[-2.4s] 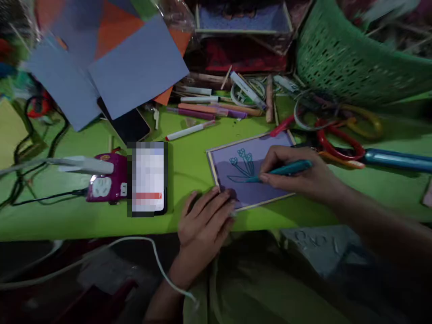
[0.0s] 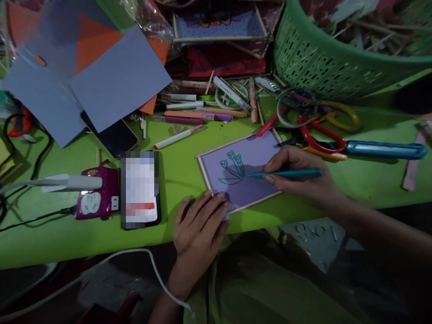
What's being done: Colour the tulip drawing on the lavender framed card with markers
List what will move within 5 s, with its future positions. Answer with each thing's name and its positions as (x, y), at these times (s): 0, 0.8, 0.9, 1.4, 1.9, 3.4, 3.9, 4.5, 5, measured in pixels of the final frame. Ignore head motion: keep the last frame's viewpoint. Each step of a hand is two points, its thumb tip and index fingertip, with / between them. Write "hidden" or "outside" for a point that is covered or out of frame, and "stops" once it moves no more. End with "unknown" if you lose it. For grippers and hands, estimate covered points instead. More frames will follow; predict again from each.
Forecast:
teal marker: (286, 174) (285, 176) (285, 176) (286, 171) (288, 166) (293, 162) stops
right hand: (259, 178)/(272, 176) (257, 179)/(268, 178) (257, 179)/(268, 178) (262, 173)/(273, 174) (266, 167)/(275, 169) (268, 162)/(281, 162) stops

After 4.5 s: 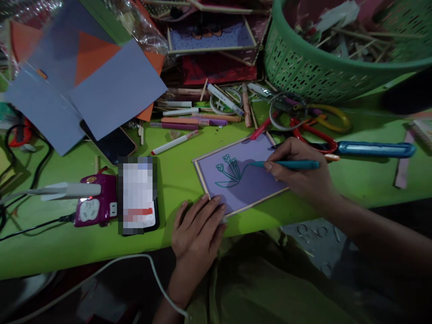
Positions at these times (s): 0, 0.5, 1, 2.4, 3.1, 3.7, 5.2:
teal marker: (286, 165) (286, 164) (287, 167) (278, 178) (276, 178) (297, 161) (315, 146)
right hand: (265, 164)/(275, 165) (264, 164)/(275, 165) (266, 167)/(276, 168) (255, 180)/(266, 182) (250, 180)/(266, 181) (274, 160)/(285, 160) (299, 139)/(289, 138)

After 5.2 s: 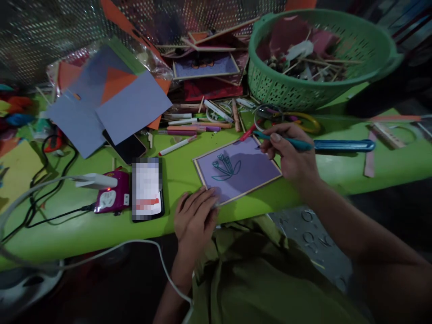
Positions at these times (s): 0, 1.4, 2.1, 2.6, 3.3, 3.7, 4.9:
teal marker: (283, 140) (279, 165) (279, 167) (280, 168) (279, 168) (280, 169) (257, 179)
lavender framed card with tulip drawing: (237, 169) (237, 169) (237, 169) (237, 169) (236, 174) (237, 172) (233, 183)
left hand: (214, 207)/(219, 197) (196, 165)/(195, 161) (201, 165)/(199, 163) (202, 165)/(200, 164) (202, 166)/(201, 164) (197, 158)/(200, 160) (206, 209)/(211, 208)
right hand: (269, 135)/(266, 136) (272, 160)/(258, 160) (272, 163)/(256, 161) (272, 164)/(257, 161) (272, 166)/(256, 162) (272, 164)/(258, 165) (235, 189)/(246, 186)

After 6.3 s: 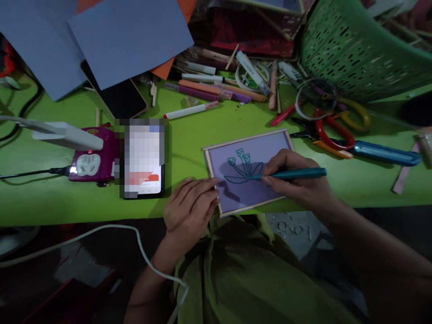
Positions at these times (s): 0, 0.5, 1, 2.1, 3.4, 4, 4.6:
teal marker: (288, 175) (290, 174) (292, 172) (291, 173) (311, 157) (322, 152) (346, 168)
left hand: (216, 197)/(221, 195) (216, 197)/(220, 195) (216, 197)/(221, 195) (216, 197)/(219, 195) (212, 196)/(219, 194) (206, 199)/(213, 192) (236, 179)/(239, 174)
right hand: (256, 180)/(267, 179) (258, 178)/(269, 178) (260, 176)/(270, 177) (258, 178)/(270, 178) (275, 155)/(289, 158) (294, 152)/(295, 148) (362, 162)/(322, 162)

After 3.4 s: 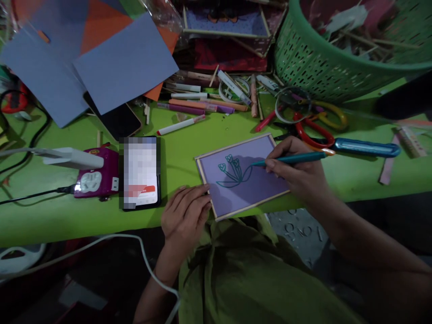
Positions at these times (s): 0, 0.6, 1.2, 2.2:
teal marker: (290, 159) (298, 154) (309, 168) (280, 187)
left hand: (207, 203)/(212, 200) (199, 205)/(205, 198) (221, 185)/(226, 180) (231, 187)/(236, 176)
right hand: (259, 159)/(273, 161) (274, 156)/(277, 152) (313, 163)/(295, 164) (286, 184)/(266, 186)

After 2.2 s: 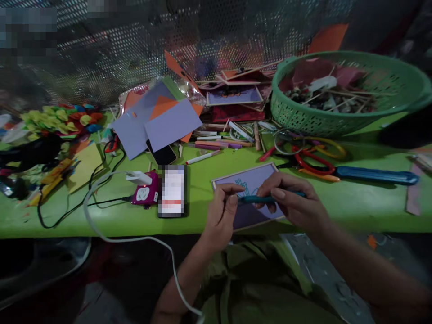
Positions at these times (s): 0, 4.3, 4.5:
teal marker: (270, 197) (205, 149) (205, 149)
left hand: (235, 195)/(242, 191) (221, 198)/(227, 197) (222, 199)/(228, 197)
right hand: (268, 192)/(262, 197) (232, 125)/(230, 123) (217, 148)/(213, 153)

